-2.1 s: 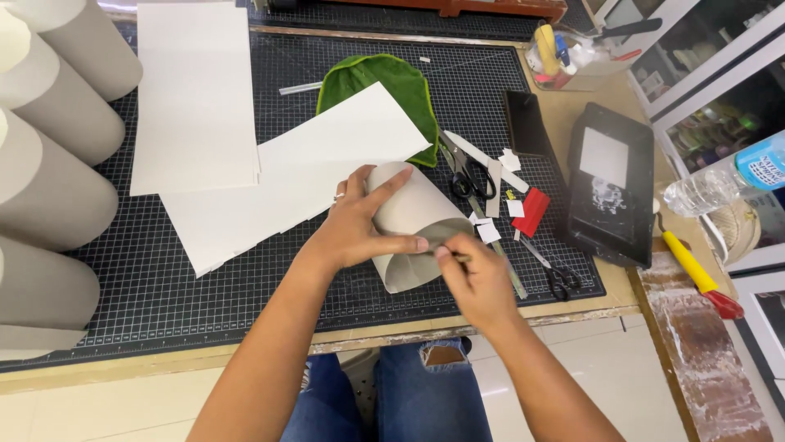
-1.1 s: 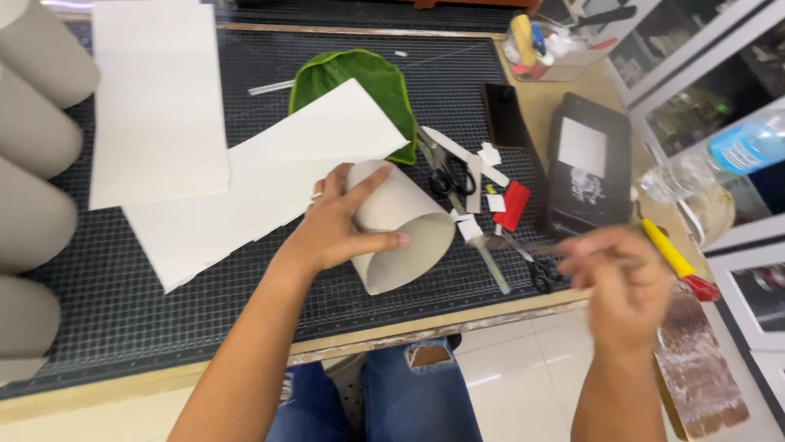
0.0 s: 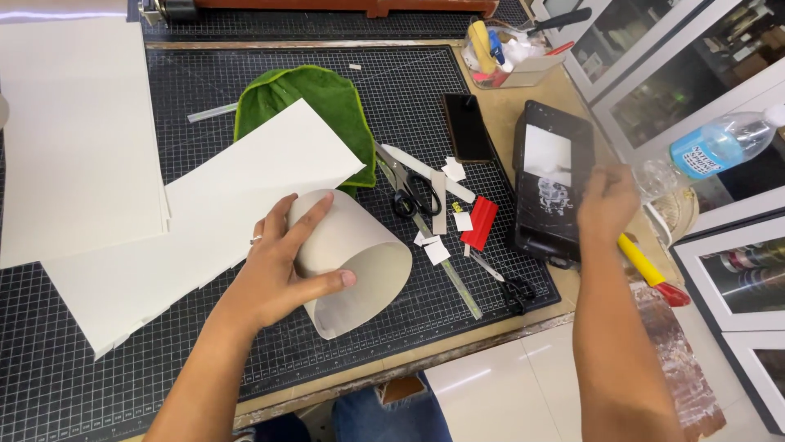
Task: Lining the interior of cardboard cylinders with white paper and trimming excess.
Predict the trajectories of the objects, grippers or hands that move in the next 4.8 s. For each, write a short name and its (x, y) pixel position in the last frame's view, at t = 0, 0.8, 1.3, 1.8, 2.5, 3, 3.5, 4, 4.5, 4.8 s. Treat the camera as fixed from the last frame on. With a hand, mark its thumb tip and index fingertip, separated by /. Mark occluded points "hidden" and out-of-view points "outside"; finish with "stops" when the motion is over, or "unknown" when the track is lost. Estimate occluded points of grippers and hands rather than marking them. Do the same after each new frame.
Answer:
thin glue brush: (586, 178) (610, 222) (373, 286) (377, 288) (409, 311) (408, 300) (414, 306) (484, 312) (573, 193) (582, 195)
left hand: (352, 288)/(331, 201) (350, 280)/(334, 200) (363, 287)/(339, 202) (366, 286)/(342, 202) (376, 286)/(350, 203) (379, 282)/(352, 202) (386, 283)/(358, 204) (380, 283)/(364, 202) (371, 301)/(362, 227) (363, 311)/(364, 226)
right hand: (595, 175)/(595, 178) (635, 229)/(633, 226) (371, 293)/(374, 297) (376, 292)/(376, 294) (406, 298)/(413, 312) (407, 300)/(407, 310) (412, 302)/(416, 313) (513, 309)/(504, 310) (588, 187)/(587, 191) (597, 183)/(594, 185)

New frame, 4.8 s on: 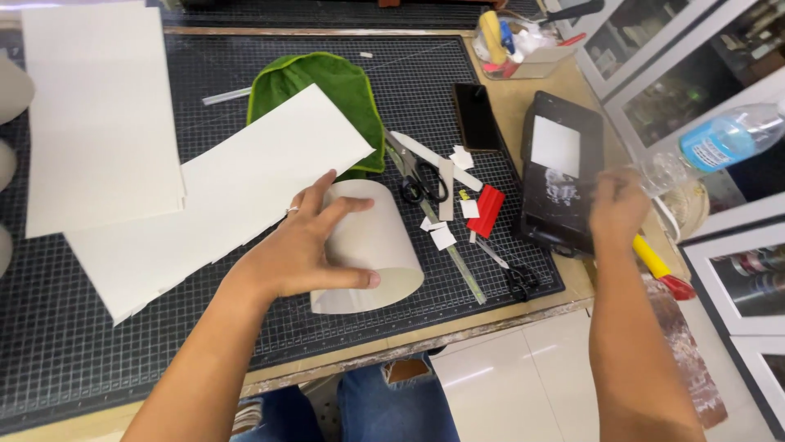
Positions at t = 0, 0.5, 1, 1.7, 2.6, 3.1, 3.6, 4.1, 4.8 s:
thin glue brush: (591, 187) (598, 271) (395, 293) (362, 269) (378, 272) (411, 304) (416, 293) (627, 193) (631, 214)
left hand: (370, 287)/(374, 206) (363, 258)/(355, 193) (376, 263)/(353, 198) (363, 255)/(347, 192) (385, 243)/(359, 190) (398, 250)/(368, 193) (399, 253)/(371, 195) (382, 245)/(367, 192) (379, 235)/(364, 189)
right hand: (607, 175)/(604, 177) (646, 278)/(642, 284) (401, 294)/(402, 305) (361, 276)/(364, 276) (374, 280)/(380, 277) (420, 299)/(419, 310) (428, 293)/(426, 310) (651, 199)/(644, 198) (663, 218)/(656, 222)

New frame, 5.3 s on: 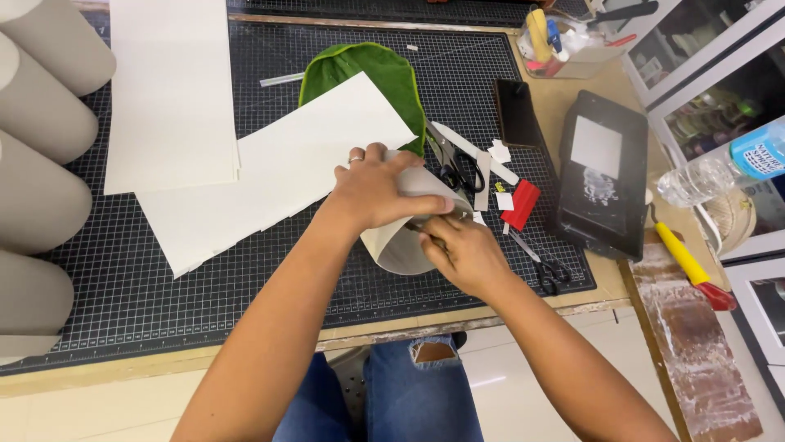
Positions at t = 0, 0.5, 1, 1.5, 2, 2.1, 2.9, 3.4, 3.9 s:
gray cardboard cylinder: (413, 212) (412, 214) (412, 215) (414, 217) (409, 216) (409, 220) (400, 221) stops
thin glue brush: (423, 231) (434, 241) (460, 260) (469, 266) (429, 242) (418, 249) (404, 247) (397, 248) (394, 253)
left hand: (452, 209)/(418, 168) (453, 207)/(421, 168) (454, 214)/(422, 171) (456, 221)/(424, 174) (451, 225)/(424, 176) (449, 227)/(422, 177) (425, 230)/(410, 174) (414, 230)/(404, 172) (407, 231)/(400, 171)
right hand: (422, 237)/(427, 239) (435, 240)/(439, 244) (461, 250)/(464, 262) (466, 258)/(470, 268) (435, 254)/(434, 252) (426, 257)/(426, 255) (405, 253)/(404, 251) (402, 253)/(398, 256) (404, 256)/(400, 259)

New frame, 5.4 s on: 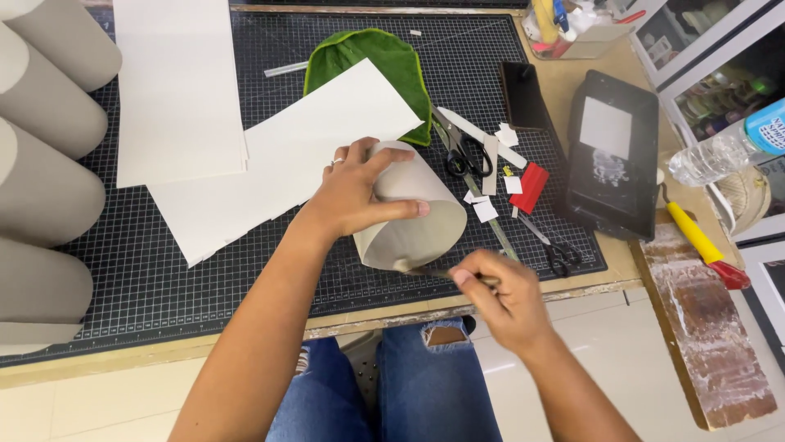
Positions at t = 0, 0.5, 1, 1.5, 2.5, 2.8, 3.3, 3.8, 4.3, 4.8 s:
gray cardboard cylinder: (406, 205) (413, 205) (413, 203) (413, 205) (417, 198) (418, 195) (415, 193) (409, 194) (394, 187) (397, 186)
thin glue brush: (446, 274) (456, 271) (469, 263) (471, 268) (545, 239) (639, 164) (636, 164) (426, 223) (386, 207) (370, 204)
left hand: (424, 210)/(411, 154) (435, 212)/(418, 157) (437, 213)/(418, 157) (438, 212)/(421, 156) (442, 193)/(423, 150) (437, 190)/(421, 148) (430, 186)/(416, 146) (416, 183)/(400, 140) (390, 174)/(381, 136) (396, 166)/(383, 134)
right hand: (463, 269)/(455, 278) (470, 267)/(466, 281) (483, 253)/(477, 268) (488, 256)/(478, 267) (576, 238)/(569, 235) (666, 153)/(664, 155) (658, 151)/(655, 150) (436, 228)/(433, 222) (384, 210)/(382, 206) (377, 213)/(371, 208)

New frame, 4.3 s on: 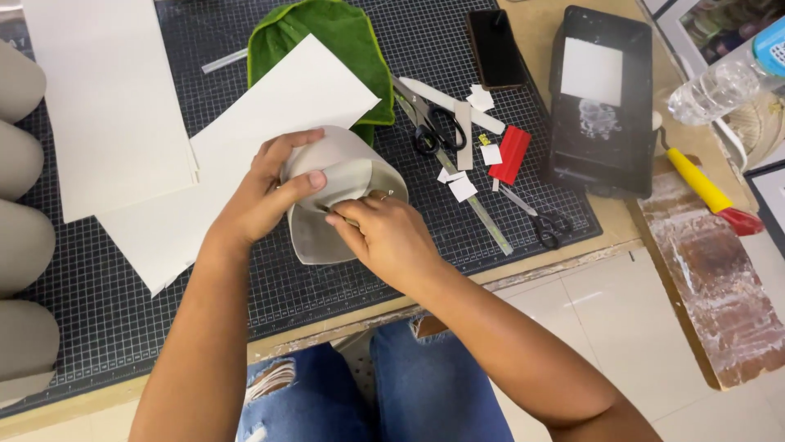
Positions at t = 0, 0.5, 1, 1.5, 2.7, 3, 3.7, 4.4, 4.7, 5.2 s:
gray cardboard cylinder: (342, 192) (344, 190) (347, 191) (350, 190) (358, 188) (364, 190) (369, 190) (371, 192) stops
thin glue brush: (336, 215) (319, 214) (327, 218) (355, 205) (362, 208) (376, 202) (389, 198) (379, 214) (389, 196) (390, 208)
left hand: (329, 180)/(322, 135) (333, 171)/(322, 132) (339, 171)/(326, 131) (349, 169)/(332, 129) (377, 166)/(352, 129) (390, 162)/(363, 129) (391, 156)/(361, 130) (398, 163)/(364, 131) (400, 161)/(365, 130) (405, 165)/(371, 130)
right hand: (333, 219)/(332, 213) (326, 224)/(322, 217) (332, 225)/(330, 220) (361, 219)/(363, 216) (367, 219)/(361, 207) (382, 211)/(380, 203) (392, 208)/(391, 202) (389, 220)/(385, 214) (393, 211)/(394, 207) (387, 213)/(381, 207)

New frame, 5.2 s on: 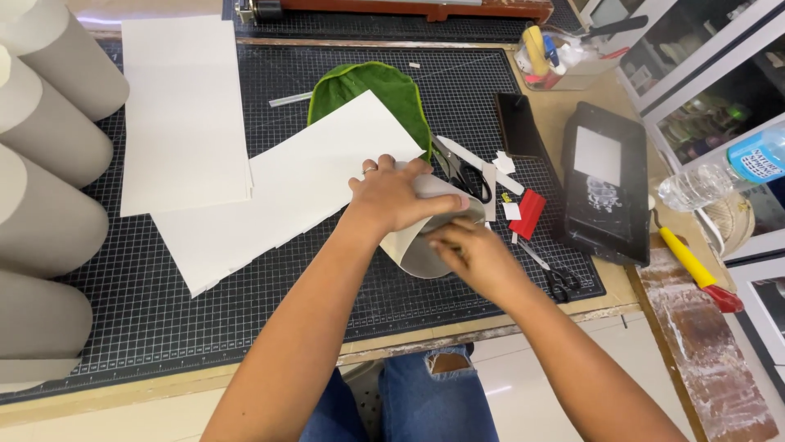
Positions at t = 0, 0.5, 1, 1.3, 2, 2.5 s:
gray cardboard cylinder: (429, 221) (432, 222) (435, 226) (438, 226) (410, 229) (390, 237)
thin glue brush: (437, 239) (441, 236) (463, 260) (475, 260) (648, 221) (619, 233)
left hand: (466, 202)/(428, 171) (470, 204)/(431, 172) (477, 214)/(437, 177) (478, 219)/(439, 179) (415, 210)/(404, 176) (367, 283)/(356, 192)
right hand: (434, 243)/(428, 237) (443, 244)/(444, 238) (470, 270)/(467, 268) (486, 273)/(481, 271) (664, 236)/(657, 225) (612, 236)/(618, 227)

